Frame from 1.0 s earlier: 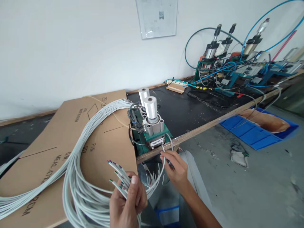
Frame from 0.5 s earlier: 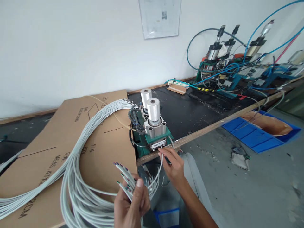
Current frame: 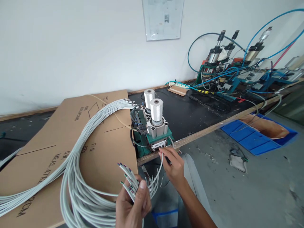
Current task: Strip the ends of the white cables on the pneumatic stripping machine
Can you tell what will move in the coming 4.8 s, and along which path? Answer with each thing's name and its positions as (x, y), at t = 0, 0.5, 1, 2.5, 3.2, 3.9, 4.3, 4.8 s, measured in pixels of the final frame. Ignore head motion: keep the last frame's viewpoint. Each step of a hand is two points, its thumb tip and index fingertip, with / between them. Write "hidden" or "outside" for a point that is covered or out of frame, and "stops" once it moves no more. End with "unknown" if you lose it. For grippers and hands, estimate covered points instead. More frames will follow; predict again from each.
single white cable: (161, 167) (161, 167) (161, 167) (154, 187) (166, 202) hidden hidden hidden
left hand: (146, 177)/(143, 187) (147, 178)/(144, 186) (147, 180)/(145, 186) (153, 202)/(152, 208) (158, 195)/(154, 197) (158, 194)/(156, 202) (156, 190)/(157, 188) (158, 181)/(157, 186)
right hand: (162, 153)/(158, 149) (163, 153)/(158, 149) (162, 154)/(157, 149) (156, 177)/(156, 188) (160, 205)/(168, 211) (166, 198)/(171, 207) (152, 201)/(152, 202) (160, 188)/(156, 201)

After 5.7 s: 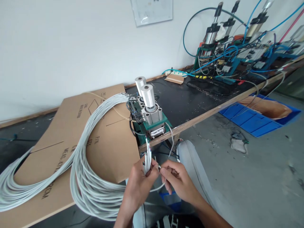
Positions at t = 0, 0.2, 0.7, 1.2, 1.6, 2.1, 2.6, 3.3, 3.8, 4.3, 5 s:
bundle of white cables: (79, 165) (79, 165) (78, 164) (79, 165) (81, 163) (84, 152) (83, 152) (81, 153) (80, 162) (79, 166) (78, 168)
single white cable: (162, 184) (162, 183) (163, 182) (163, 182) (161, 165) (158, 150) (156, 149) (156, 149) (162, 157) (159, 159) hidden
left hand: (158, 166)/(155, 172) (156, 163)/(154, 169) (161, 163)/(158, 173) (160, 160)/(154, 171) (135, 154)/(138, 165) (132, 146)/(132, 161) (133, 146)/(134, 159) (135, 149)/(139, 160) (152, 165)/(152, 165) (157, 169)/(159, 174) (157, 166)/(160, 173)
right hand: (160, 168)/(162, 179) (159, 167)/(161, 179) (163, 171)/(163, 180) (164, 174)/(158, 173) (163, 158)/(158, 154) (161, 143)/(156, 138) (160, 139)/(155, 134) (161, 138)/(155, 135) (165, 151)/(159, 147) (174, 173)/(166, 168) (159, 171)/(165, 185)

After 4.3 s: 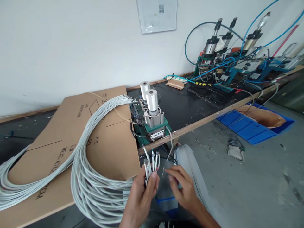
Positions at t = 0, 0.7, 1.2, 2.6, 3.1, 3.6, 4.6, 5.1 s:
bundle of white cables: (80, 165) (79, 167) (80, 167) (80, 163) (82, 157) (83, 150) (81, 152) (81, 161)
single white cable: hidden (161, 188) (168, 192) (160, 187) (161, 162) (157, 152) (156, 152) (162, 179)
left hand: (156, 171)/(158, 176) (157, 168)/(159, 175) (158, 177)/(160, 181) (160, 163)/(157, 172) (145, 149)/(144, 148) (142, 148)/(141, 150) (146, 153)/(148, 154) (156, 177)/(157, 180)
right hand: (173, 176)/(165, 172) (158, 173)/(164, 188) (165, 177)/(165, 189) (159, 168)/(158, 181) (163, 159)/(157, 153) (159, 146)/(154, 142) (158, 147)/(154, 145) (167, 179)/(161, 174)

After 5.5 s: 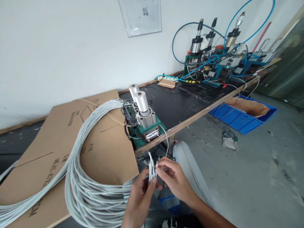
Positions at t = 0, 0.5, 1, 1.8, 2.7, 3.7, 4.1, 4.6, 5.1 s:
bundle of white cables: (74, 172) (74, 173) (74, 173) (75, 170) (76, 162) (76, 159) (75, 159) (74, 174) (72, 178)
single white cable: (157, 167) (158, 189) (162, 190) (159, 193) (152, 153) (152, 151) (152, 151) (160, 181) (159, 179)
left hand: (158, 174)/(158, 176) (155, 172)/(155, 179) (157, 179)/(154, 186) (157, 171)/(155, 181) (135, 146)/(139, 152) (137, 146)/(142, 151) (138, 145)/(142, 150) (153, 178)/(153, 185) (154, 178)/(153, 187)
right hand: (157, 168)/(154, 172) (155, 177)/(155, 188) (162, 180)/(165, 193) (156, 176)/(158, 190) (155, 148)/(151, 143) (156, 145)/(150, 140) (155, 144)/(150, 140) (165, 179)/(158, 176) (159, 164)/(156, 173)

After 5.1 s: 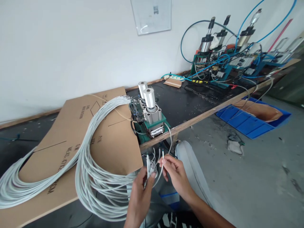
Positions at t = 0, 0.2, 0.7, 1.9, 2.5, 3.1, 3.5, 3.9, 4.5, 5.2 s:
bundle of white cables: (83, 163) (83, 163) (84, 162) (86, 159) (89, 158) (87, 150) (86, 151) (86, 153) (85, 162) (84, 163)
single white cable: hidden (161, 187) (164, 190) (161, 187) (162, 174) (159, 147) (158, 146) (158, 147) (166, 171) (159, 176)
left hand: (156, 171)/(155, 179) (153, 169)/(154, 174) (158, 175)/(158, 179) (160, 163)/(157, 173) (155, 147)/(151, 159) (146, 143)/(144, 159) (147, 145)/(147, 157) (146, 148)/(148, 153) (155, 171)/(155, 173) (150, 163)/(151, 169)
right hand: (162, 158)/(158, 167) (158, 175)/(160, 188) (158, 176)/(162, 186) (159, 167)/(160, 179) (162, 166)/(158, 165) (163, 142)/(157, 138) (161, 141)/(156, 137) (161, 141)/(157, 137) (171, 164)/(166, 159) (161, 169)/(159, 176)

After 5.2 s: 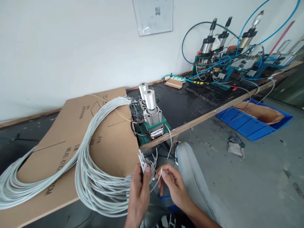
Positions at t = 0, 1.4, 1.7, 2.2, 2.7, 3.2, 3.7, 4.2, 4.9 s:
bundle of white cables: (83, 165) (85, 164) (85, 162) (88, 155) (86, 154) (86, 155) (84, 164) (84, 168) (83, 167)
single white cable: hidden (160, 189) (159, 182) (157, 154) (157, 149) (157, 149) (161, 159) (159, 176) hidden
left hand: (149, 166)/(150, 172) (159, 165)/(156, 174) (158, 158)/(154, 167) (142, 143)/(140, 155) (143, 145)/(144, 150) (146, 147)/(145, 150) (150, 165)/(151, 169) (156, 174)/(156, 177) (154, 168)/(155, 171)
right hand: (161, 172)/(159, 179) (158, 173)/(156, 185) (164, 178)/(157, 175) (161, 149)/(156, 142) (162, 144)/(156, 137) (162, 143)/(156, 136) (166, 155)/(160, 147) (167, 185)/(164, 180) (158, 171)/(162, 183)

